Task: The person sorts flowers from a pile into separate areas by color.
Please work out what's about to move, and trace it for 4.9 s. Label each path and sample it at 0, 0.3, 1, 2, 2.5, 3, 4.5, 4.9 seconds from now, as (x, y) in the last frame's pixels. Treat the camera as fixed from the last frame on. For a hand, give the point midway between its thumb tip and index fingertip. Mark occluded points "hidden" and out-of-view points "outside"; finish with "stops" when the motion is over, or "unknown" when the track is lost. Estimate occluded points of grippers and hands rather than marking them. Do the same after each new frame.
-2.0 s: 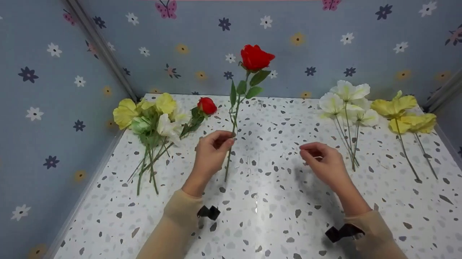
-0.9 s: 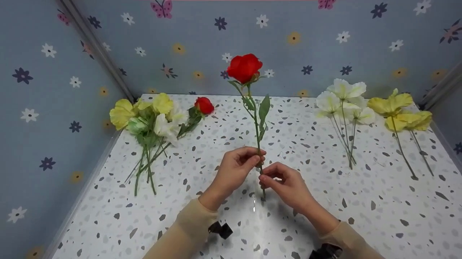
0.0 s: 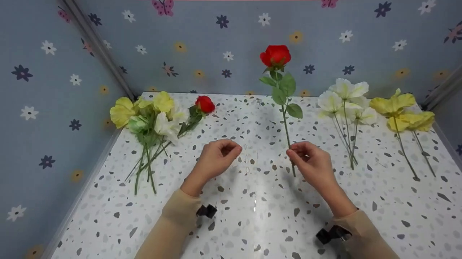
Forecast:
red rose: (281, 96) (293, 105) (289, 119) stops
yellow flower: (162, 104) (162, 104) (162, 104) (162, 104) (165, 107) (184, 90) (302, 96) (294, 91)
left hand: (236, 146) (210, 140) (166, 136) (142, 145) (150, 143) (177, 130) (265, 164) (264, 161)
right hand: (282, 149) (292, 145) (286, 151) (287, 155) (286, 155) (286, 154) (275, 137) (270, 140)

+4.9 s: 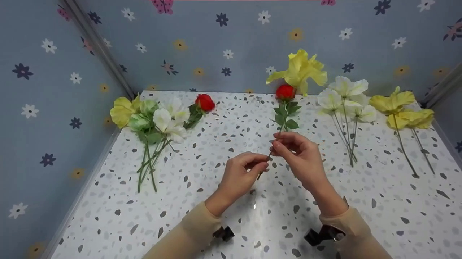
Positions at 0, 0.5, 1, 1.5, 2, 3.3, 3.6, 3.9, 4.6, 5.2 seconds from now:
yellow flower: (294, 88) (326, 74) (416, 66) (417, 99) (410, 103) stops
white flower: (168, 127) (168, 127) (168, 127) (168, 127) (168, 127) (180, 112) (204, 105) (236, 114) (250, 119) (254, 118)
left hand: (264, 159) (250, 148) (188, 126) (146, 130) (145, 139) (177, 132) (206, 127) (235, 138) (253, 149) (254, 150)
right hand: (269, 137) (305, 122) (403, 106) (415, 129) (410, 138) (400, 127) (349, 126) (290, 148) (251, 175) (251, 176)

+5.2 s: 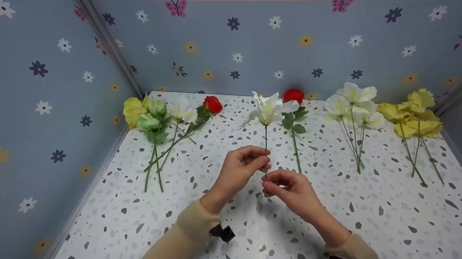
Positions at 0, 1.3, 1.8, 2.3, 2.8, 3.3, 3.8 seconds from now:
white flower: (266, 122) (366, 104) (359, 111) (361, 111) (358, 114) stops
white flower: (180, 117) (180, 117) (180, 117) (180, 117) (183, 116) (185, 110) (203, 89)
left hand: (262, 153) (158, 131) (165, 147) (167, 150) (169, 150) (177, 140) (194, 129)
right hand: (259, 179) (351, 144) (353, 150) (355, 152) (355, 154) (355, 153) (350, 147)

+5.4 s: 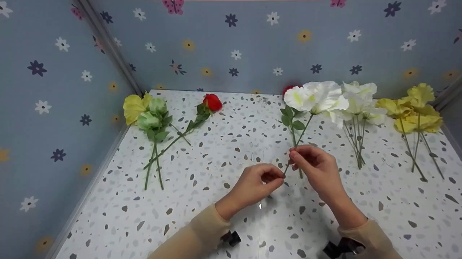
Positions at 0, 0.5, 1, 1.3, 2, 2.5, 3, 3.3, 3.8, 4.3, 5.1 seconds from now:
white flower: (313, 110) (308, 107) (313, 101) (349, 84) (363, 84) (359, 89) stops
red rose: (195, 123) (195, 123) (195, 123) (195, 123) (195, 123) (196, 122) (196, 121) (202, 116) (229, 95) (263, 101) (297, 113)
right hand: (285, 151) (283, 153) (290, 149) (325, 132) (356, 115) (352, 123) (354, 128) (356, 129) (328, 130) (279, 147) (273, 154)

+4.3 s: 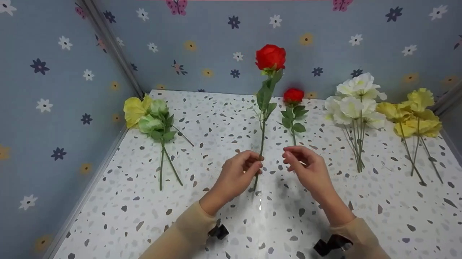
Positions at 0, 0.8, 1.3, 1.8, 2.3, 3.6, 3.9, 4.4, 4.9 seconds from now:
red rose: (265, 103) (299, 115) (310, 113) (303, 111) (302, 119) (295, 121) (297, 120) (300, 116) (300, 116)
pale green rose: (161, 131) (161, 131) (161, 131) (161, 131) (161, 131) (160, 131) (164, 129) (188, 124) (235, 113)
left hand: (257, 158) (272, 177) (273, 184) (271, 181) (233, 154) (158, 153) (163, 148) (186, 139) (229, 145)
right hand: (280, 149) (274, 155) (280, 150) (280, 150) (292, 144) (290, 148) (290, 148) (292, 145) (287, 144)

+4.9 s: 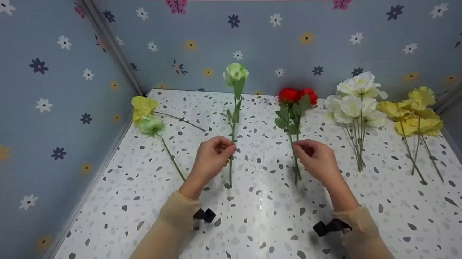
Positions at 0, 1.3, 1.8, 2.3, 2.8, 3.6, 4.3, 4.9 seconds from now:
pale green rose: (235, 112) (299, 116) (301, 109) (294, 106) (275, 109) (258, 120) (242, 122) (250, 122)
left hand: (229, 144) (268, 173) (268, 175) (266, 172) (218, 142) (171, 145) (168, 156) (168, 155)
right hand: (287, 143) (276, 147) (277, 143) (272, 145) (260, 136) (249, 138) (241, 143) (248, 145)

